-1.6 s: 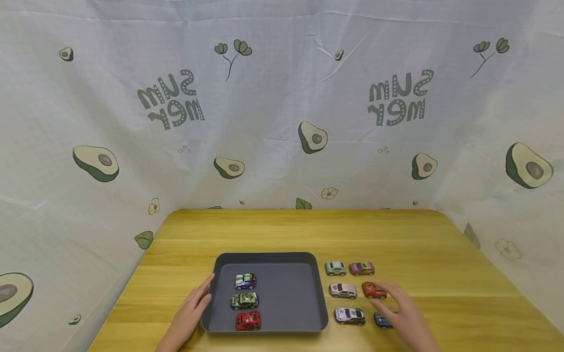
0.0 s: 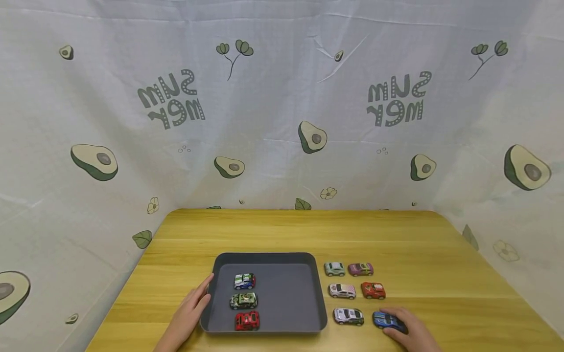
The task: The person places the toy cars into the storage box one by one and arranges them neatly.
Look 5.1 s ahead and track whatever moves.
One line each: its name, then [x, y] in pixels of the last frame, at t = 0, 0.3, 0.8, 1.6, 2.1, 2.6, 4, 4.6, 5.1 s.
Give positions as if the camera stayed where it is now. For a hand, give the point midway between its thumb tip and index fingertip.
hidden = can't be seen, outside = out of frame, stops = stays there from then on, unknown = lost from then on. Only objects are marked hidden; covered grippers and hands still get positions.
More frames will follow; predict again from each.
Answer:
blue toy car with white stripes: [389, 321] [387, 322] [381, 314] [350, 303] [323, 301] [296, 304] [278, 320] stops
right hand: [393, 324] [392, 324] [385, 317] [355, 304] [328, 302] [298, 307] [282, 325] [284, 321] [291, 315]

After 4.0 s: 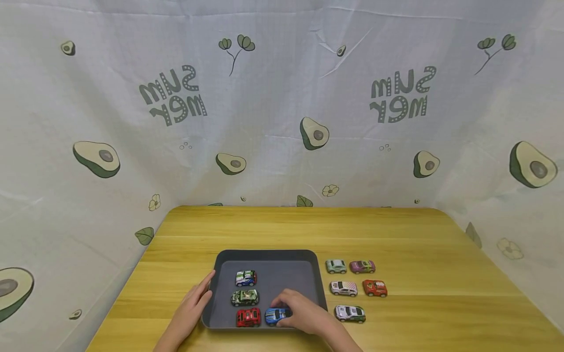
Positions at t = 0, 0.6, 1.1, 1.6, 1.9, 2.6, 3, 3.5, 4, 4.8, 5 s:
right hand: [283, 322] [285, 317] [292, 312] [311, 305] [326, 299] [371, 288] [381, 286] stops

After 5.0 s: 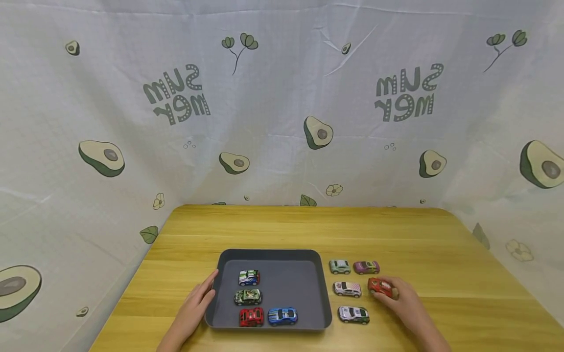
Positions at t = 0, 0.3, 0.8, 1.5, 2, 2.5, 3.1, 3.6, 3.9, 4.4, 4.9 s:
red toy car with white roof graphic: [381, 286] [376, 285] [361, 283] [336, 278] [318, 279] [303, 282] [288, 289] [283, 291] stops
right hand: [387, 288] [383, 286] [368, 285] [343, 279] [323, 281] [308, 286] [292, 294] [288, 295] [287, 297] [287, 298] [294, 295]

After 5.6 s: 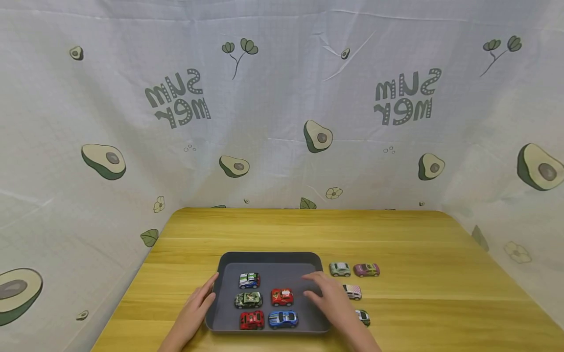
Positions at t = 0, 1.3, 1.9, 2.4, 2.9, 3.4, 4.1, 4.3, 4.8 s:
purple and yellow toy car: [367, 270] [367, 270] [364, 270] [366, 270] [367, 272] [358, 271] [341, 272] [335, 272] [315, 268]
right hand: [313, 288] [369, 269] [375, 271] [377, 273] [376, 275] [366, 274] [349, 274] [342, 274] [322, 271]

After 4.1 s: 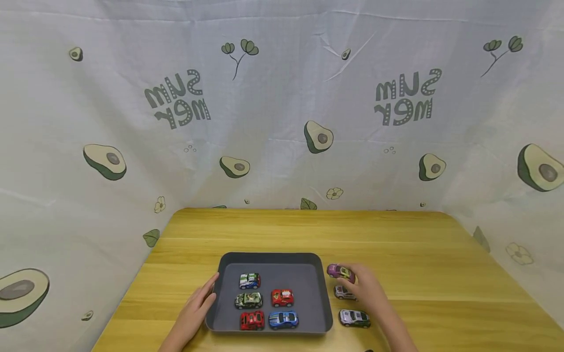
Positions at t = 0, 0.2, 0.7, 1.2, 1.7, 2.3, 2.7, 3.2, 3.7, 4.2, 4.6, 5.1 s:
purple and yellow toy car: [341, 273] [335, 272] [315, 269] [292, 274] [283, 276] [281, 280] stops
right hand: [350, 275] [343, 274] [323, 272] [301, 277] [291, 278] [289, 282] [289, 282] [292, 281] [300, 280] [309, 284] [318, 286] [333, 292]

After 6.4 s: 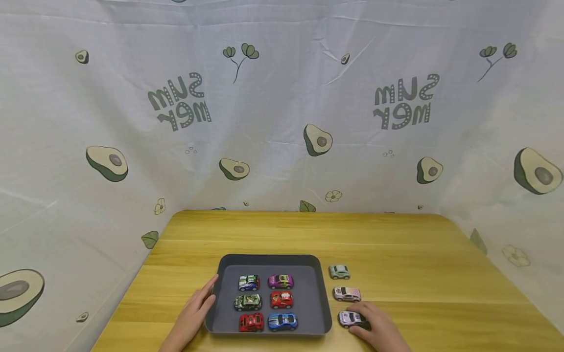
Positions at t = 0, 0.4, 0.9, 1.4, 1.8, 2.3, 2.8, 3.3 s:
white and dark green toy car: [353, 319] [353, 318] [349, 310] [332, 303] [318, 307] [312, 312] stops
right hand: [358, 324] [359, 324] [354, 316] [338, 307] [322, 310] [318, 317] [318, 320] [317, 321]

